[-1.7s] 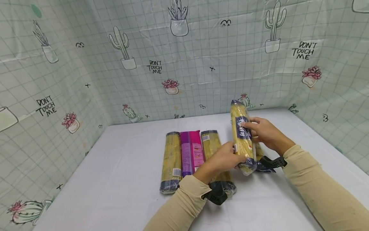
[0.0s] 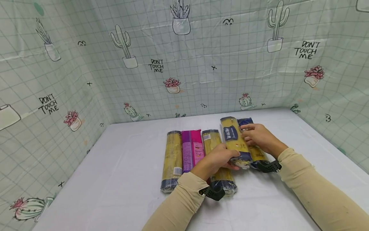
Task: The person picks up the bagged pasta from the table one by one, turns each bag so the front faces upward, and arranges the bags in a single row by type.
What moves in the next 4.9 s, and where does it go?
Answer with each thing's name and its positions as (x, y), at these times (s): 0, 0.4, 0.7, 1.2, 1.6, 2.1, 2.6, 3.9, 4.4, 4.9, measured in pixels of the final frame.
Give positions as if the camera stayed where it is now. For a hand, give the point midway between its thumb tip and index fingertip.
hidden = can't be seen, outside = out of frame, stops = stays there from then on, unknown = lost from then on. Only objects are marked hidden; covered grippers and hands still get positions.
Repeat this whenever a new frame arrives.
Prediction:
left hand: (241, 152) (242, 154) (241, 157) (238, 157) (239, 162) (238, 159) (235, 152) (215, 160) (221, 173) (222, 180)
right hand: (241, 130) (239, 131) (239, 132) (238, 133) (241, 129) (241, 130) (237, 131) (221, 137) (216, 139) (214, 140)

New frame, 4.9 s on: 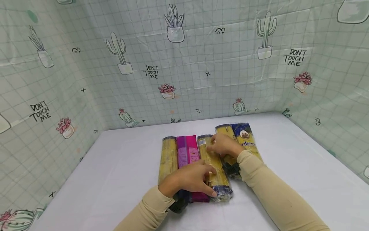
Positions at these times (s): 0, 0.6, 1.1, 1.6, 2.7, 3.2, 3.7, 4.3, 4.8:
clear spaghetti bag with navy label: (213, 165) (213, 165) (214, 165) (214, 165) (214, 159) (215, 152) (215, 148) (215, 146) (213, 144)
left hand: (218, 184) (221, 186) (222, 185) (220, 186) (212, 185) (211, 170) (209, 158) (213, 162) (211, 161)
right hand: (209, 144) (208, 146) (209, 144) (210, 142) (211, 136) (214, 129) (217, 125) (218, 123) (219, 121)

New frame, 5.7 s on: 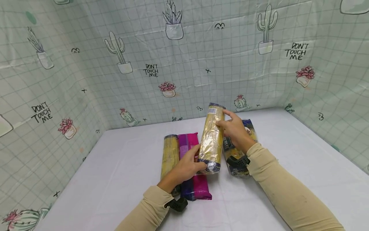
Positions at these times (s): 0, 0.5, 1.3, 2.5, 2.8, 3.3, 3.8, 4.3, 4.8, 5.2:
clear spaghetti bag with navy label: (212, 137) (211, 134) (210, 134) (217, 131) (218, 131) (219, 130) (219, 128) (219, 129) (218, 133) (219, 134)
left hand: (208, 154) (206, 150) (204, 147) (210, 152) (211, 152) (212, 151) (209, 148) (212, 147) (207, 149) (209, 151)
right hand: (221, 115) (220, 115) (219, 112) (225, 110) (227, 110) (230, 108) (230, 108) (227, 108) (223, 109) (223, 109)

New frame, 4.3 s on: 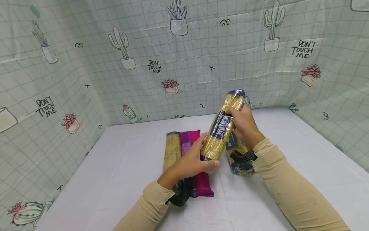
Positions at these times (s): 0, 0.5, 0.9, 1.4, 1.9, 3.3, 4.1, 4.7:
left hand: (215, 145) (210, 147) (212, 149) (214, 149) (211, 144) (214, 136) (221, 141) (223, 145)
right hand: (231, 106) (227, 107) (227, 107) (228, 107) (224, 106) (225, 109) (226, 118) (224, 124)

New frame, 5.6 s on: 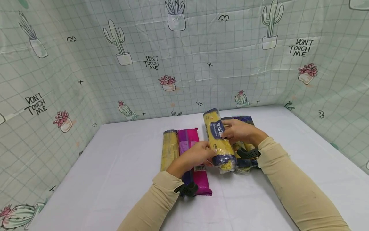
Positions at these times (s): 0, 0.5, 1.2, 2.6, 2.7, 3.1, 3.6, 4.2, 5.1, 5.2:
left hand: (217, 151) (217, 154) (217, 154) (213, 154) (211, 152) (198, 142) (193, 141) (187, 148) stops
right hand: (220, 128) (219, 132) (221, 134) (218, 132) (218, 132) (217, 132) (209, 131) (196, 138) (193, 141) (193, 142)

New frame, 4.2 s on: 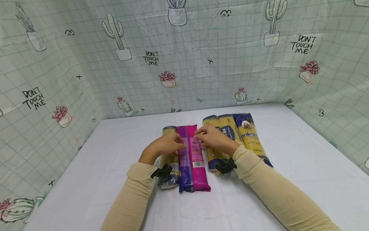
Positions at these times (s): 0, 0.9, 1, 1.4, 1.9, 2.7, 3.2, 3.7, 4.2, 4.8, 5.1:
pink and purple pasta bag: (191, 156) (191, 156) (191, 156) (192, 155) (194, 153) (197, 142) (197, 139) (197, 135) (201, 131) (206, 133) (207, 133)
left hand: (186, 145) (186, 144) (186, 143) (187, 142) (187, 140) (190, 133) (192, 132) (195, 126) (203, 126) (213, 130) (214, 130)
right hand: (195, 135) (193, 138) (193, 139) (193, 139) (196, 137) (204, 126) (205, 123) (204, 118) (204, 113) (206, 112) (209, 112)

